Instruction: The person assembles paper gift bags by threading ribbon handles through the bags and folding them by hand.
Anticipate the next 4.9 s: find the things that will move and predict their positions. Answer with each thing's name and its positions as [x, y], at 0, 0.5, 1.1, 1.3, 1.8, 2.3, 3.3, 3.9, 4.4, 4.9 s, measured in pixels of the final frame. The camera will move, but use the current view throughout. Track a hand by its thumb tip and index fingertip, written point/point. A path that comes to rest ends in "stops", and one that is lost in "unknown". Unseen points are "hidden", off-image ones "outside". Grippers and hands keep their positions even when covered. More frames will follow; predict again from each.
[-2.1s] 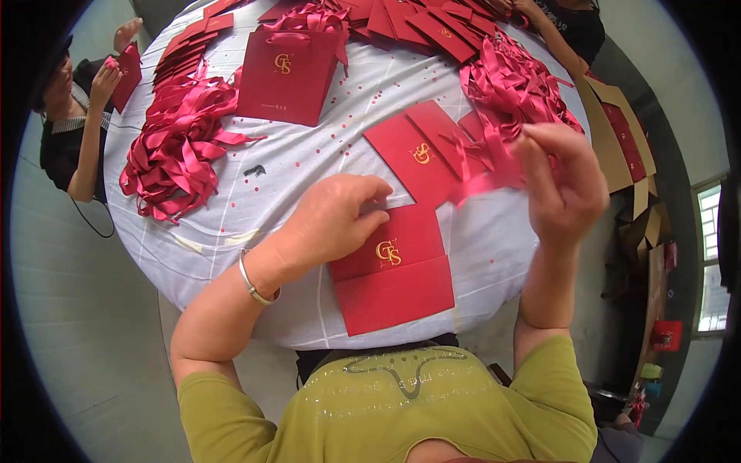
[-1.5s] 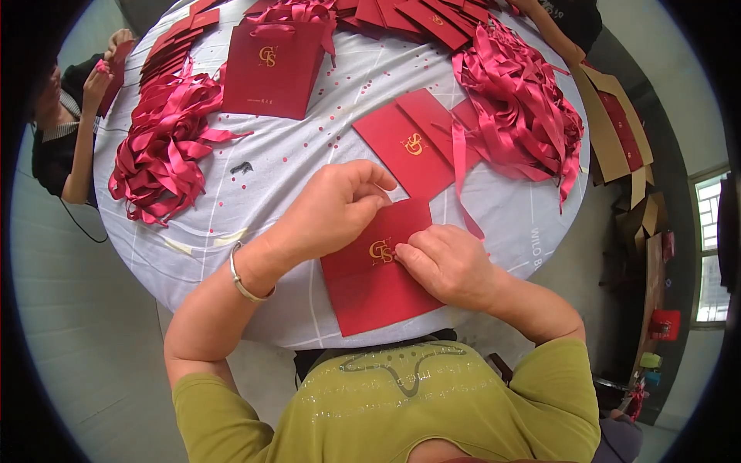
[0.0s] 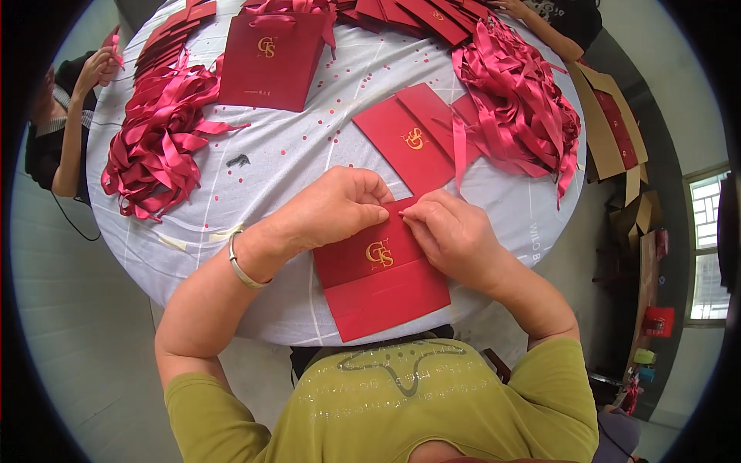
red paper gift bag with gold logo: [382, 272] [382, 272] [385, 291] [381, 291] [385, 287] [381, 289] stops
pink satin ribbon: [459, 168] [456, 150] [451, 241] [454, 241] [420, 206] [413, 215] [411, 210] [406, 217] [425, 206] [411, 201]
left hand: [383, 215]/[388, 214] [385, 215]/[391, 211] [397, 236]/[393, 224] [393, 234]/[388, 222] [396, 231]/[388, 226] [395, 235]/[388, 228] [397, 229]/[383, 225] [398, 228]/[385, 224] [398, 228]/[387, 220] [375, 215]/[387, 205]
right hand: [411, 221]/[415, 216] [403, 217]/[412, 212] [404, 220]/[392, 216] [402, 227]/[393, 220] [395, 135]/[397, 131] [411, 183]/[426, 195] [388, 155]/[414, 165] [404, 202]/[409, 201] [472, 127]/[473, 107] [459, 186]/[459, 174]

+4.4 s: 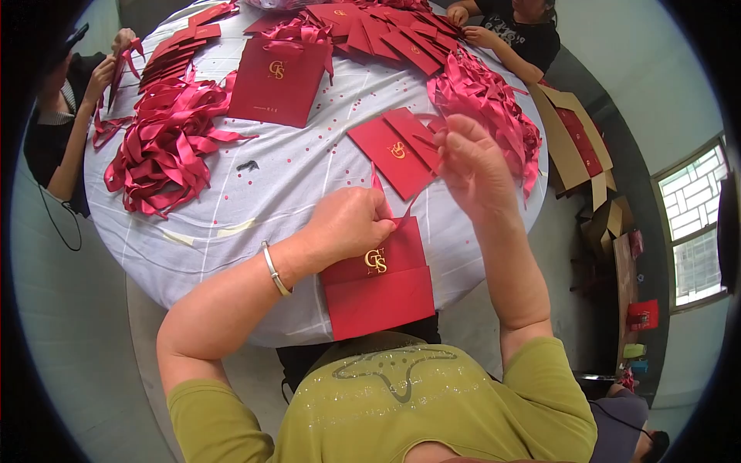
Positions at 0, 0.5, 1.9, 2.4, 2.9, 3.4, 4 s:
red paper gift bag with gold logo: [377, 277] [375, 276] [388, 271] [397, 267] [392, 271] [389, 273] [383, 283]
pink satin ribbon: [413, 200] [405, 189] [388, 192] stops
left hand: [389, 226]/[378, 221] [369, 215]/[378, 207] [355, 222]/[368, 208] [350, 230]/[358, 230] [355, 226]/[358, 230] stops
right hand: [448, 134]/[448, 120] [442, 176]/[442, 165] [401, 222]/[402, 212] [402, 215]/[404, 205] [388, 236]/[386, 228] [385, 242]/[389, 239] [378, 243]/[374, 239]

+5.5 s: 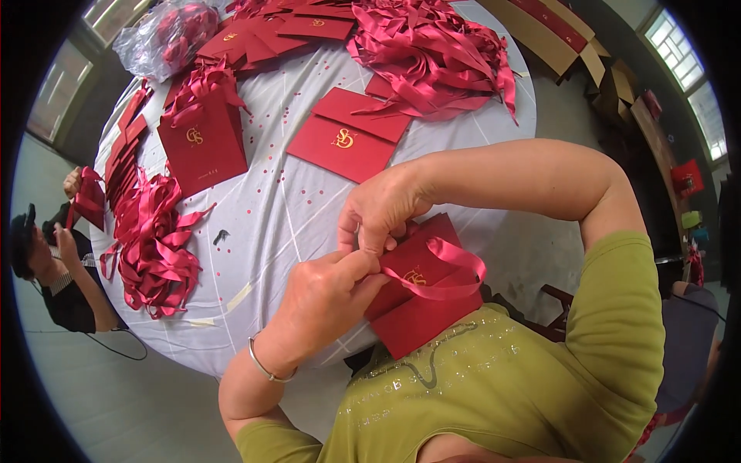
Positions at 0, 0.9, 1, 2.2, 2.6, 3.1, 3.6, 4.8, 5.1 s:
red paper gift bag with gold logo: [419, 291] [415, 285] [414, 285] [412, 282] [417, 284] [421, 285] [420, 282] [372, 204] [356, 101]
pink satin ribbon: [457, 284] [404, 251] [404, 251] [402, 250] [404, 251] [402, 241] [399, 236] [327, 172] [283, 70]
left hand: [383, 283]/[370, 273] [368, 273]/[359, 251] [368, 272]/[359, 251] [368, 265]/[359, 246] [377, 272]/[373, 245] [379, 273]/[377, 245] [381, 268]/[377, 244] [319, 196]/[316, 190] [272, 171]/[271, 159]
right hand: [374, 270]/[355, 264] [351, 166]/[356, 162] [357, 170]/[363, 166] [339, 190]/[344, 188] [340, 189]/[342, 182] [341, 160]/[345, 150] [346, 155]/[351, 148] [413, 193]/[400, 166] [400, 111]/[394, 81]

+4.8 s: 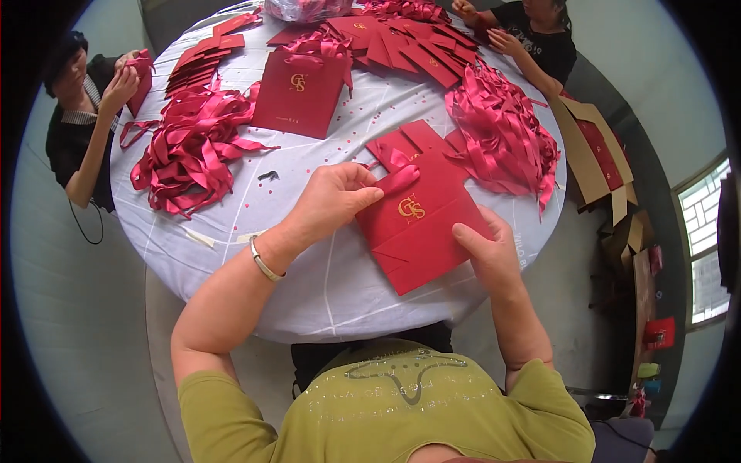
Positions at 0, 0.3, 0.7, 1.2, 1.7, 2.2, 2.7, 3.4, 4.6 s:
red paper gift bag with gold logo: [418, 222] [462, 141] [412, 202] [389, 246] [393, 244] [391, 252] stops
pink satin ribbon: [398, 179] [427, 87] [398, 143] [402, 169] [408, 166] [406, 173] [400, 173] stops
left hand: [381, 193]/[378, 188] [364, 151]/[363, 142] [363, 175]/[357, 178] [348, 198]/[335, 195] [365, 195]/[363, 184] [383, 213]/[389, 195] [391, 210]/[389, 210] stops
right hand: [456, 229]/[453, 206] [488, 165]/[493, 144] [406, 239]/[397, 216] [405, 245]/[413, 222] [437, 156]/[441, 151] [413, 246]/[408, 233] [411, 249]/[409, 236] [421, 217]/[425, 210] [414, 209]/[421, 202]

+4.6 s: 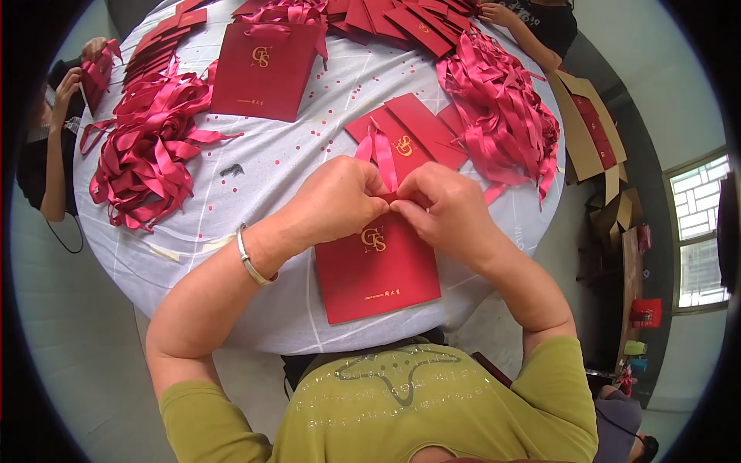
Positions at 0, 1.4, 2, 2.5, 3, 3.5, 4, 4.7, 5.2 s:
red paper gift bag with gold logo: [376, 258] [380, 287] [380, 288] [380, 287] [377, 287] [379, 286] [380, 280] [382, 274] [386, 272]
pink satin ribbon: [383, 160] [393, 179] [393, 183] [393, 179] [389, 180] [389, 177] [385, 170] [379, 166] [386, 160]
pink satin ribbon: [494, 192] [450, 250] [450, 254] [428, 253] [423, 257] [431, 257] [478, 258] [472, 248] [434, 244]
left hand: [381, 203]/[377, 203] [393, 238]/[391, 234] [402, 238]/[395, 235] [398, 236]/[395, 228] [396, 236]/[391, 230] [396, 233]/[391, 229] [395, 224]/[386, 227] [391, 218]/[387, 216] [388, 207]/[391, 200]
right hand: [403, 203]/[410, 194] [399, 140]/[401, 133] [422, 145]/[423, 139] [439, 276]/[456, 262] [431, 284]/[456, 279] [447, 280]/[452, 265] [519, 290]/[526, 259] [532, 226]/[531, 214] [413, 216]/[412, 204]

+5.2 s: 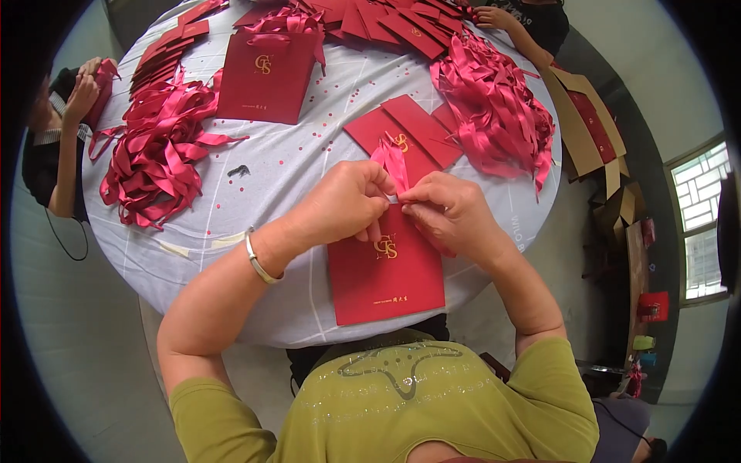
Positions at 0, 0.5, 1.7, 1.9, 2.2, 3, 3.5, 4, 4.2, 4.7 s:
red paper gift bag with gold logo: [386, 264] [404, 255] [401, 262] [397, 268] [397, 270] [412, 260] [415, 261] [415, 263] [417, 265] [426, 271]
pink satin ribbon: [382, 157] [379, 169] [379, 171] [378, 173] [379, 171] [387, 169] [391, 168] [389, 173] [399, 147] hidden
pink satin ribbon: [431, 235] [450, 221] [403, 166] [402, 169] [401, 168] [427, 191] [424, 187] [426, 227] [423, 232] [434, 265]
left hand: [385, 201]/[388, 196] [360, 209]/[367, 208] [362, 211]/[365, 210] [363, 214]/[367, 212] [359, 214]/[366, 216] [373, 227]/[385, 206] [380, 222]/[394, 207] [379, 224]/[386, 224] [382, 226]/[389, 227] [390, 237]/[398, 234]
right hand: [410, 209]/[408, 198] [421, 196]/[418, 186] [390, 218]/[392, 216] [391, 225]/[389, 223] [384, 218]/[387, 216] [440, 183]/[422, 157] [424, 183]/[411, 161] [425, 186]/[404, 171] [393, 195]/[381, 188] [392, 225]/[382, 220]

